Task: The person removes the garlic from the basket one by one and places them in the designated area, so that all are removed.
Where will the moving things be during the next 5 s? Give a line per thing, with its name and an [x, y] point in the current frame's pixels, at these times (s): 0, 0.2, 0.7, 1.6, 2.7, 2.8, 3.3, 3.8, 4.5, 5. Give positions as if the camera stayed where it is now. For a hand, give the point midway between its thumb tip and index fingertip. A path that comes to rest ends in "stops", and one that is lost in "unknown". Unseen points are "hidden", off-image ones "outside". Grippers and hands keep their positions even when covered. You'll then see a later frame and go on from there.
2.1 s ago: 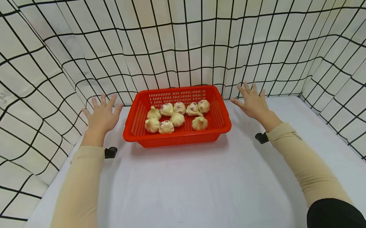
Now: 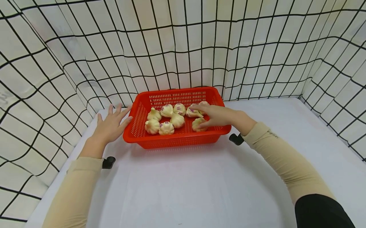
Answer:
white garlic bulb: [199, 125] [199, 125] [199, 125] [198, 125] [203, 122] [204, 120] [210, 115] [219, 109] [234, 104] [246, 100]
right hand: [187, 119] [185, 120] [189, 123] [189, 127] [195, 121] [196, 120] [201, 116] [211, 110] [225, 104] [236, 99]

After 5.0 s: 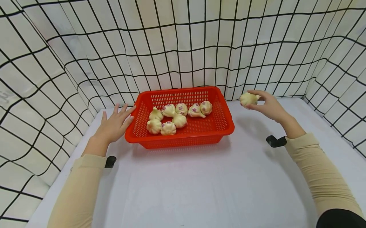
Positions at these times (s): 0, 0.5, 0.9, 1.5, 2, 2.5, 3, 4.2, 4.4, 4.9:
white garlic bulb: [249, 100] [257, 100] [260, 100] [266, 103] [268, 104] stops
right hand: [239, 99] [247, 99] [252, 99] [258, 100] [260, 101] [261, 102] [262, 101] [257, 89] [251, 88] [234, 84]

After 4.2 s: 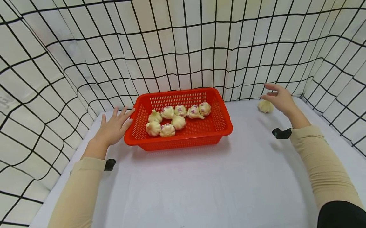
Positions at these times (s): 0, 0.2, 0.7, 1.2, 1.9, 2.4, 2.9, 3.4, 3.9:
right hand: [254, 90] [248, 88] [231, 85] [217, 84] [200, 81] [190, 92] [192, 103] [194, 106] [194, 110]

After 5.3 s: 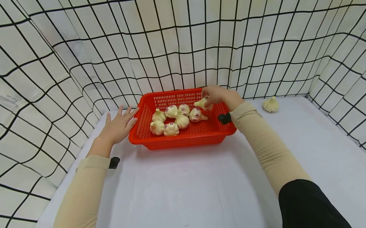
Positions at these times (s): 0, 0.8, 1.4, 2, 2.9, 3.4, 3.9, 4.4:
white garlic bulb: [205, 103] [208, 97] [213, 93] [229, 86] [255, 84] [275, 83] [287, 86] [293, 90]
right hand: [197, 103] [201, 98] [208, 95] [225, 88] [250, 87] [270, 85] [281, 89] [289, 92]

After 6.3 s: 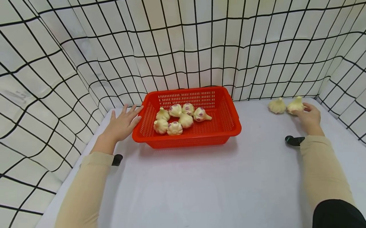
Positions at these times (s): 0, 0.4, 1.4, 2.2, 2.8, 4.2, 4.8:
right hand: [290, 106] [291, 107] [294, 107] [294, 97] [281, 86] [222, 84] [203, 84]

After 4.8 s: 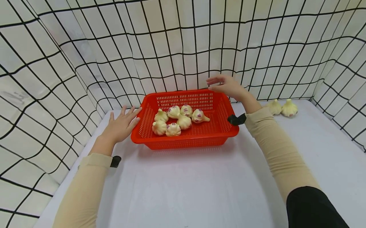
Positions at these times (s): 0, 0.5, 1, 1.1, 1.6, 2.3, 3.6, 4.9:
white garlic bulb: [198, 117] [198, 117] [198, 117] [198, 117] [198, 116] [198, 115] [203, 104] [218, 95]
right hand: [201, 86] [191, 93] [188, 105] [188, 107] [188, 115] [189, 114] [194, 105] [212, 95]

